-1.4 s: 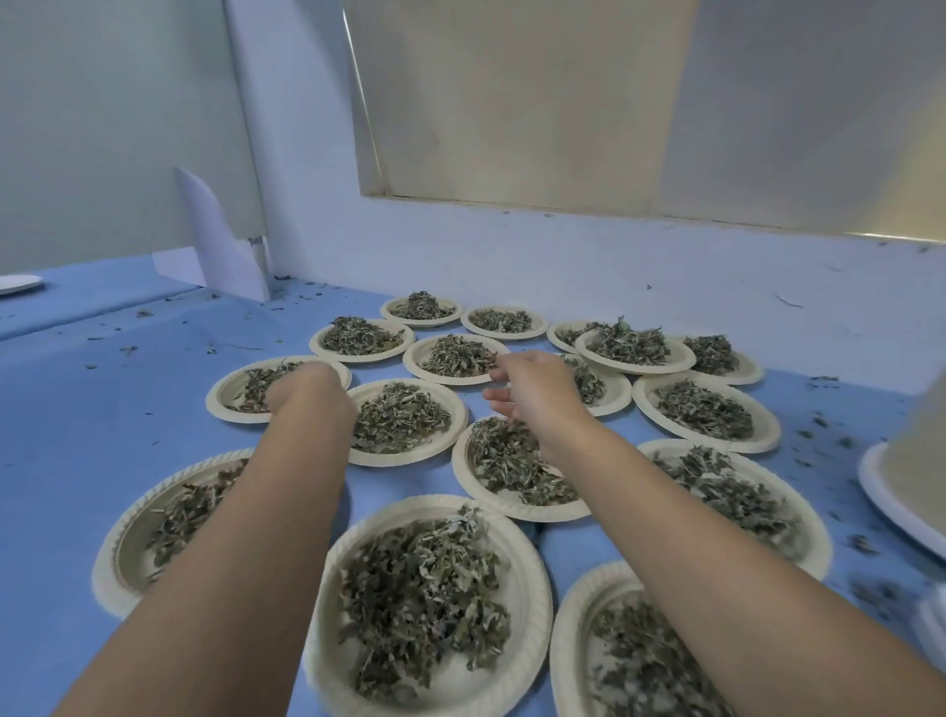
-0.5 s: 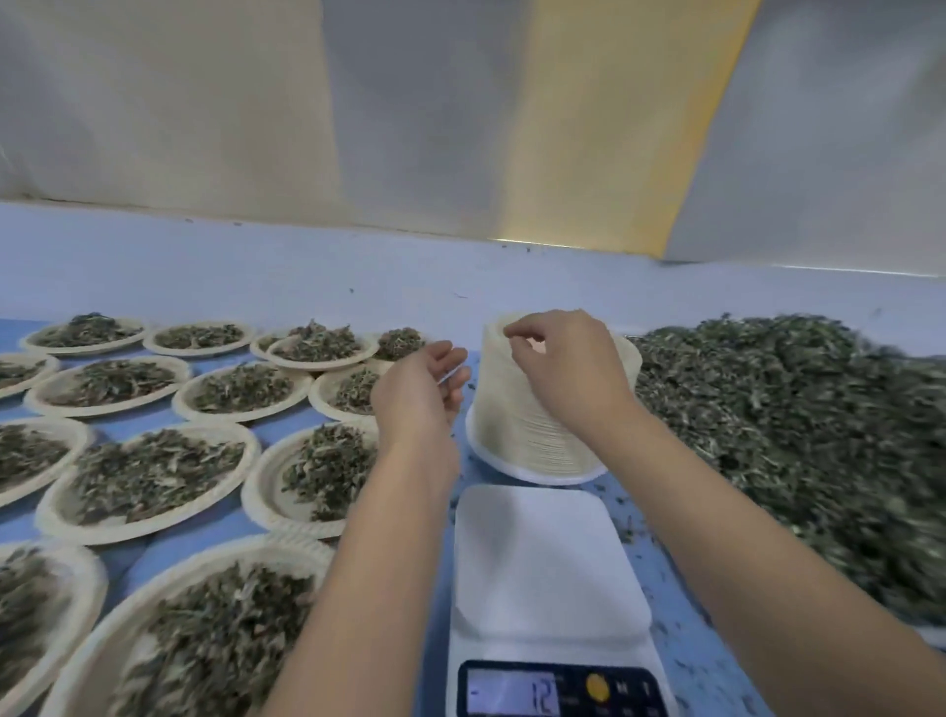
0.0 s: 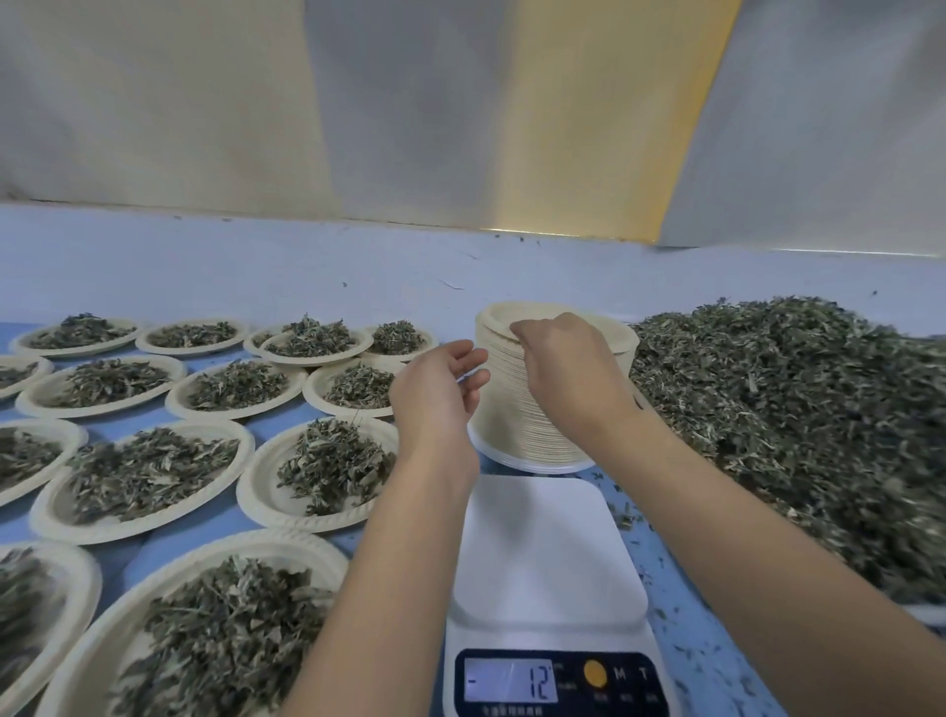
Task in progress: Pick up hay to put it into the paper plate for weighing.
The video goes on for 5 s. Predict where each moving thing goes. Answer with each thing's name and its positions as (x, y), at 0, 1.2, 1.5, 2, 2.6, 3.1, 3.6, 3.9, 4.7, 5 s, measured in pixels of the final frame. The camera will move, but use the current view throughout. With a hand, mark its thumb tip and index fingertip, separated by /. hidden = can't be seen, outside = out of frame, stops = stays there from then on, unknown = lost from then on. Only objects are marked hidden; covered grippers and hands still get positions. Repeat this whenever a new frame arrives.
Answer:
beige paper plate: (557, 325) (553, 442) (541, 509) (532, 538) (541, 534) stops
left hand: (456, 368)/(473, 347) (440, 367)/(443, 418) (440, 426)/(429, 495) (439, 454)/(420, 526) (610, 421)/(612, 451) (768, 372)/(804, 402) (718, 360)/(754, 383) (692, 355)/(731, 379) (692, 369)/(727, 392) (686, 364)/(723, 389)
right hand: (544, 344)/(528, 348) (658, 390)/(698, 450) (634, 437)/(677, 491) (617, 461)/(665, 497) (739, 444)/(718, 461) (733, 498)/(723, 520) (739, 430)/(768, 426) (735, 414)/(747, 410) (681, 436)/(696, 410) (716, 416)/(740, 431)

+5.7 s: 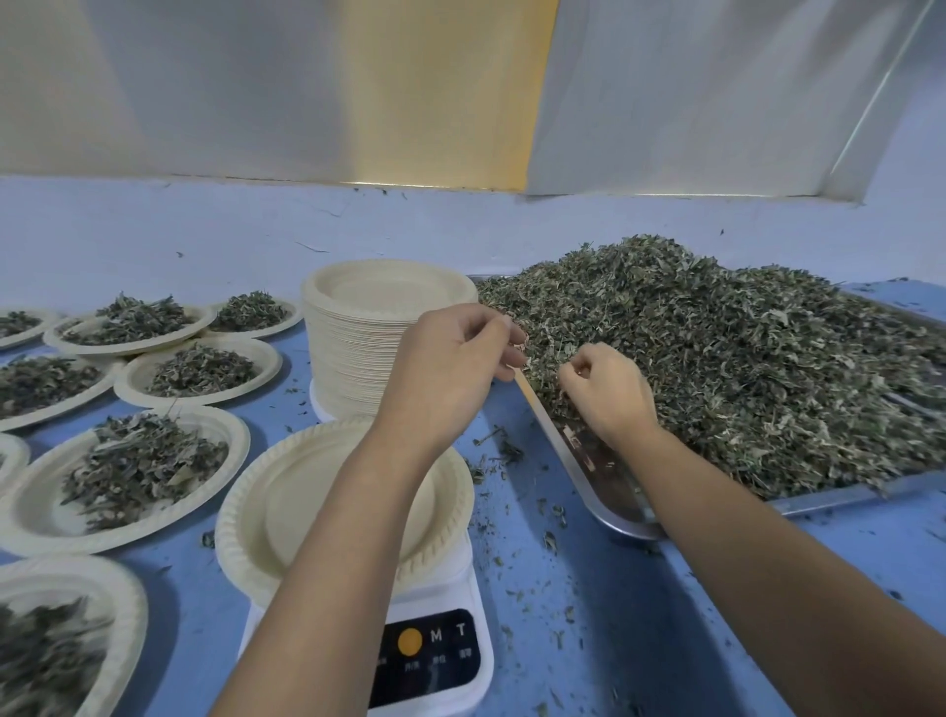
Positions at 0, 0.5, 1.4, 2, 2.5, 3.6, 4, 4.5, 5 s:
handful of dried green hay: hidden hidden (588, 374) (600, 342) (573, 337) (343, 426) (326, 425) (319, 449) (314, 461)
left hand: (496, 316)/(530, 339) (498, 315)/(529, 338) (504, 339)/(536, 355) (480, 364)/(501, 373) (456, 356)/(482, 362) (327, 333)/(325, 362) (255, 334)/(283, 368) (209, 316)/(237, 343) (182, 320)/(217, 344)
right hand: (569, 363)/(572, 376) (539, 390)/(537, 368) (601, 369)/(588, 358) (607, 332)/(593, 326) (576, 327)/(551, 323) (321, 412)/(288, 397) (312, 411)/(280, 401) (310, 435)/(294, 417) (306, 381)/(325, 397)

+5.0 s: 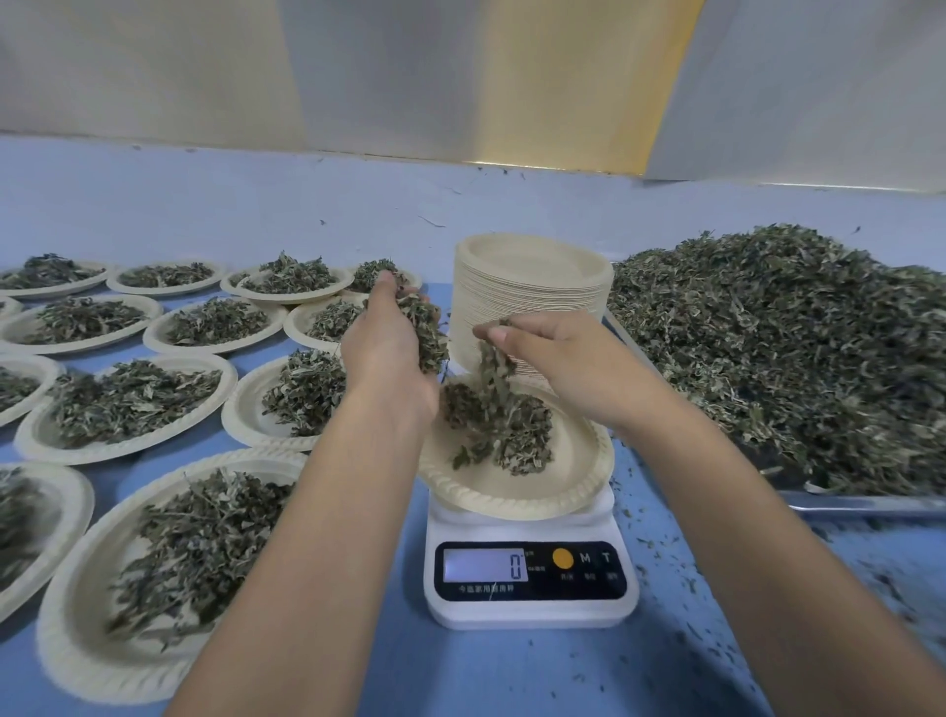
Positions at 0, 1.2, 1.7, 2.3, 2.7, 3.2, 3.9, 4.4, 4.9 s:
handful of dried green hay: (480, 399) (485, 404) (502, 410) (503, 399) (502, 403) (494, 402) (494, 405) (497, 417) (506, 428)
left hand: (385, 271)/(414, 292) (418, 277)/(445, 296) (460, 294)/(491, 304) (442, 306)/(474, 320) (437, 305)/(464, 315) (415, 287)/(436, 295) (406, 290)/(426, 297) (410, 295)/(430, 303) (440, 299)/(470, 309)
right hand: (489, 329)/(488, 347) (488, 336)/(471, 320) (477, 352)/(473, 323) (537, 322)/(551, 336) (553, 335)/(578, 343) (551, 340)/(525, 354) (517, 349)/(502, 344) (520, 345)/(499, 372) (462, 355)/(467, 318)

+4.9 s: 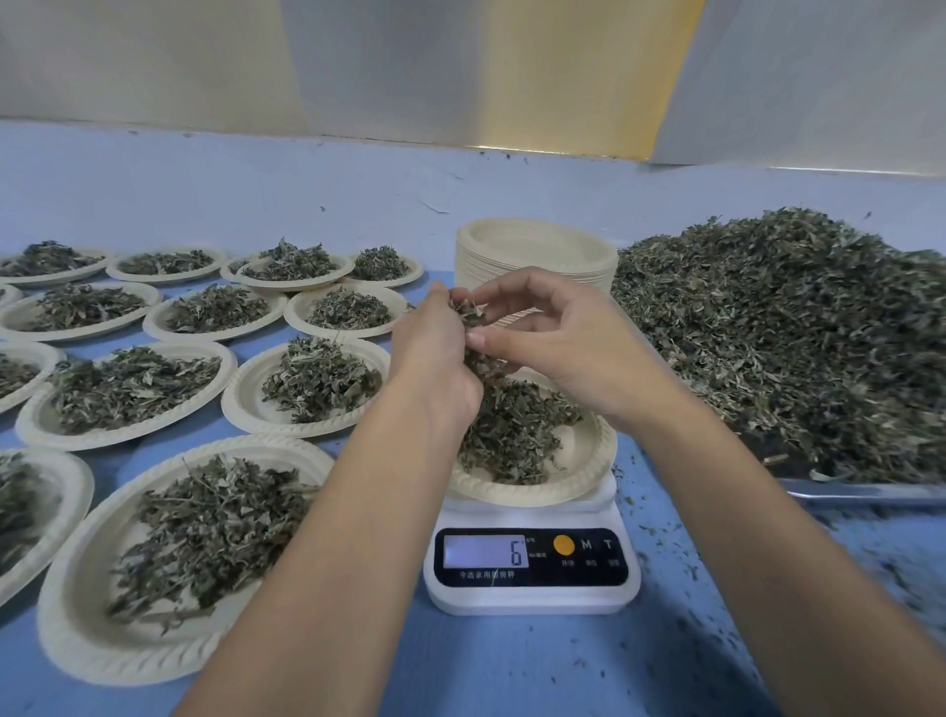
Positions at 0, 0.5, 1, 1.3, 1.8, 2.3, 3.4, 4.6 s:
left hand: (440, 284)/(470, 294) (430, 287)/(454, 298) (435, 293)/(459, 301) (436, 295)/(461, 299) (477, 289)/(508, 287) (471, 314)/(482, 281) (479, 294)/(501, 280) (773, 293)/(765, 335)
right hand: (462, 339)/(467, 302) (510, 321)/(498, 314) (522, 337)/(505, 361) (527, 331)/(500, 343) (480, 340)/(478, 313) (537, 311)/(525, 301) (510, 315)/(511, 302) (785, 311)/(755, 304)

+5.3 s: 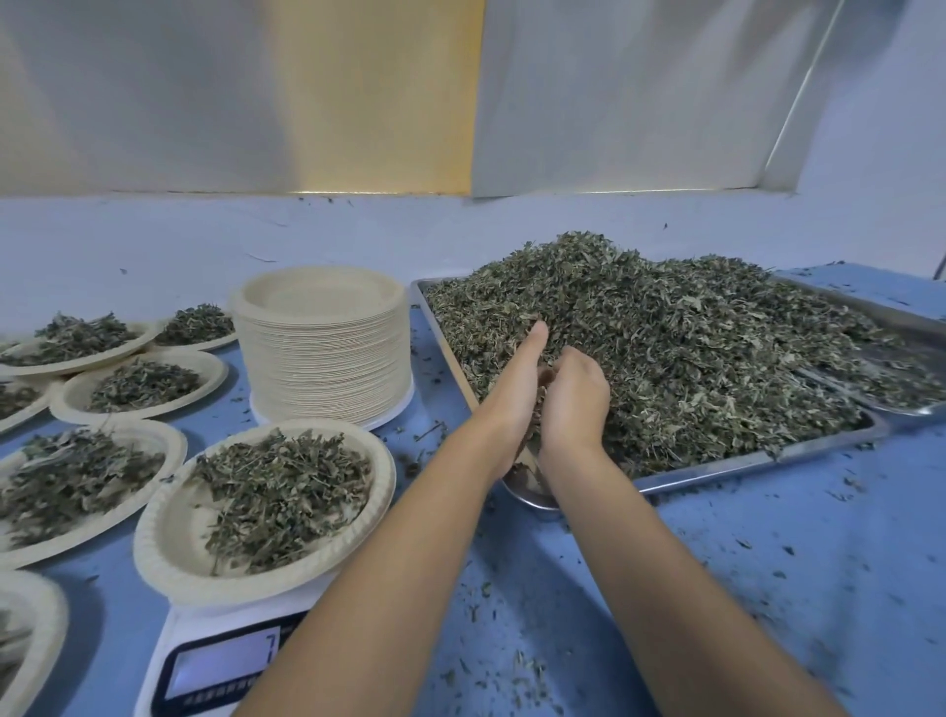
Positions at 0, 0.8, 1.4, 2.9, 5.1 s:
beige paper plate: (266, 510) (266, 510) (266, 510) (31, 465) hidden
handful of dried green hay: (282, 495) (282, 495) (282, 495) (42, 452) hidden
left hand: (553, 328)/(585, 384) (439, 308)/(486, 331) (169, 346)/(227, 349) outside outside
right hand: (561, 360)/(551, 350) (472, 345)/(457, 329) (359, 358)/(326, 356) (133, 389)/(137, 404) unknown

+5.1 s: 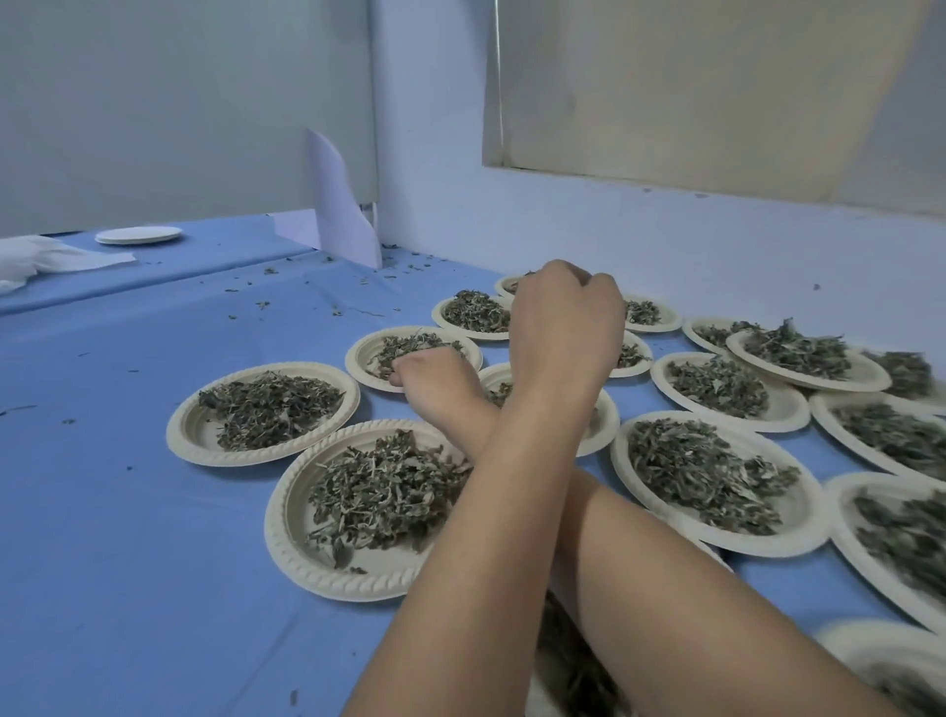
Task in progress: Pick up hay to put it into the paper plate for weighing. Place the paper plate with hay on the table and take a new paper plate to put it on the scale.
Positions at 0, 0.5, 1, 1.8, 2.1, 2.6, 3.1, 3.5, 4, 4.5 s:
left hand: (592, 285)/(603, 299) outside outside outside outside outside outside outside outside outside

